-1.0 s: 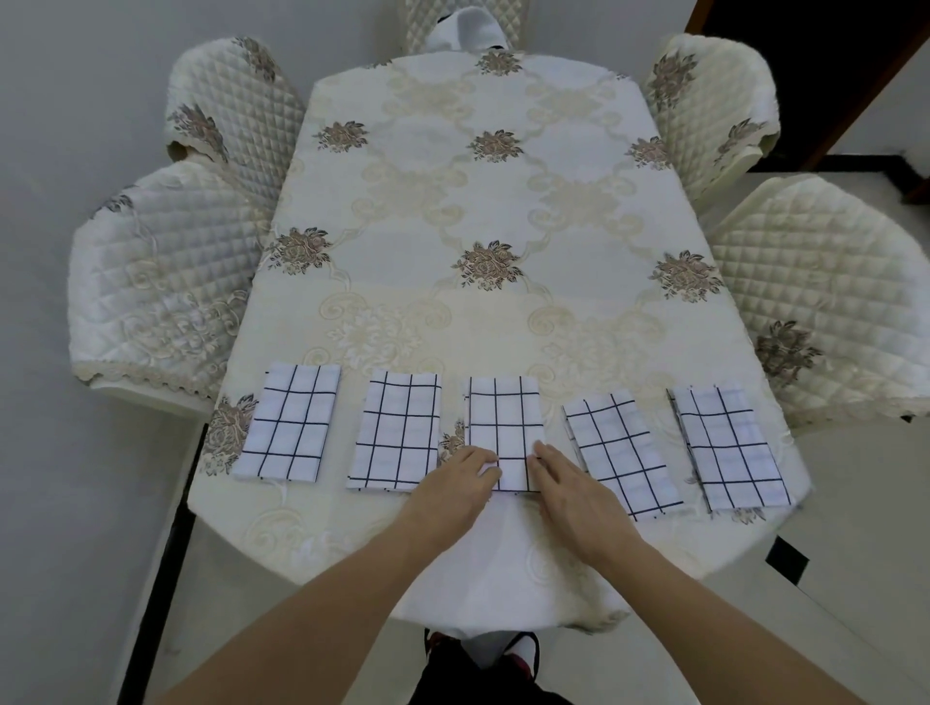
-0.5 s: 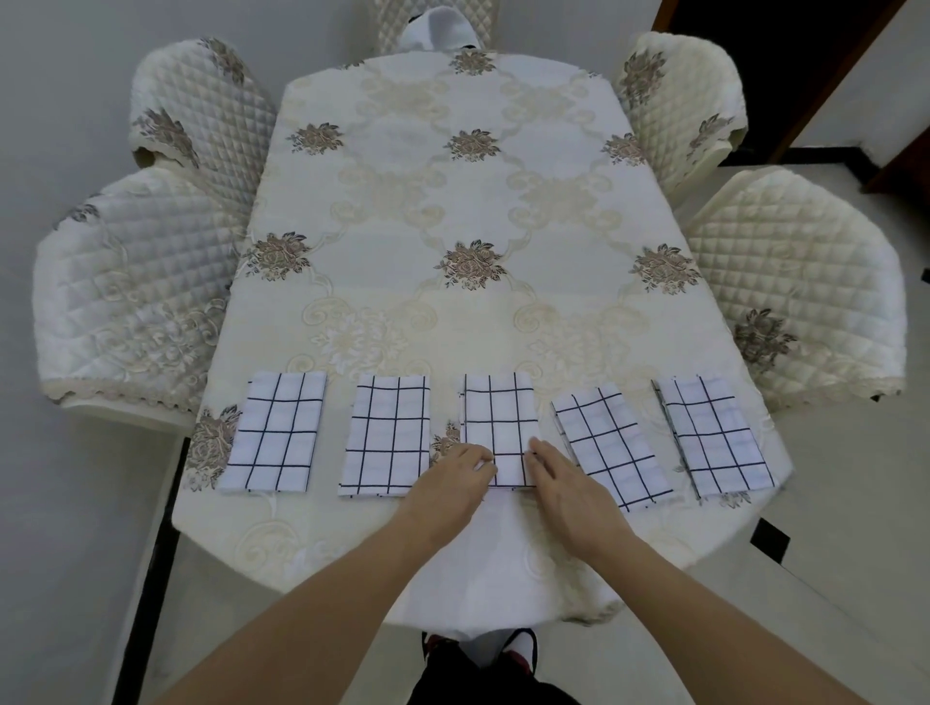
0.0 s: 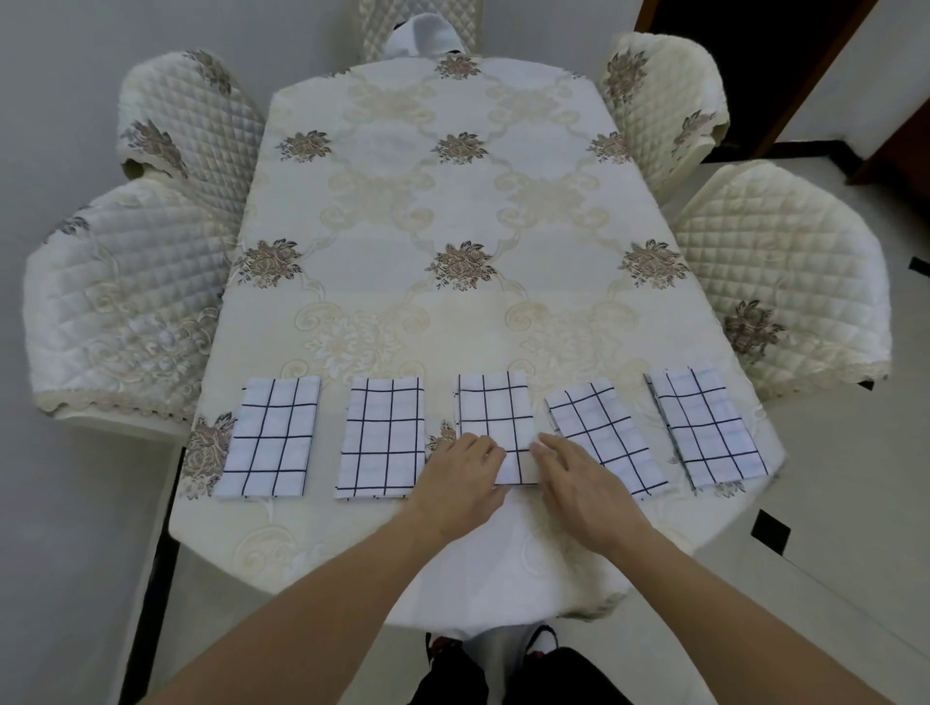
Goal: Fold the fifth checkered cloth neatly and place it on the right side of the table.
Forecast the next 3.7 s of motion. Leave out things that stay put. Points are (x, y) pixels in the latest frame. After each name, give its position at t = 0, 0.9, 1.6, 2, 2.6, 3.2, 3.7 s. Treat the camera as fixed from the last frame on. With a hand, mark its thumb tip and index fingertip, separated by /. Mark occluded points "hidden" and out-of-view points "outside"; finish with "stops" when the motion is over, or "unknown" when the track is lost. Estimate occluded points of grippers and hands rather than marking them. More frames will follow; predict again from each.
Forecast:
folded white checkered cloth: (606, 440) (600, 432) (599, 420) stops
left hand: (504, 487)/(492, 468) (605, 507)/(597, 475) (593, 492)/(594, 470) (646, 477)/(638, 451) (704, 469)/(687, 431) (693, 481)/(678, 448) (696, 480)/(690, 453)
right hand: (553, 497)/(540, 455) (672, 509)/(643, 465) (656, 502)/(635, 459) (700, 484)/(677, 441) (755, 498)/(727, 447) (757, 482)/(727, 442) (758, 481)/(726, 444)

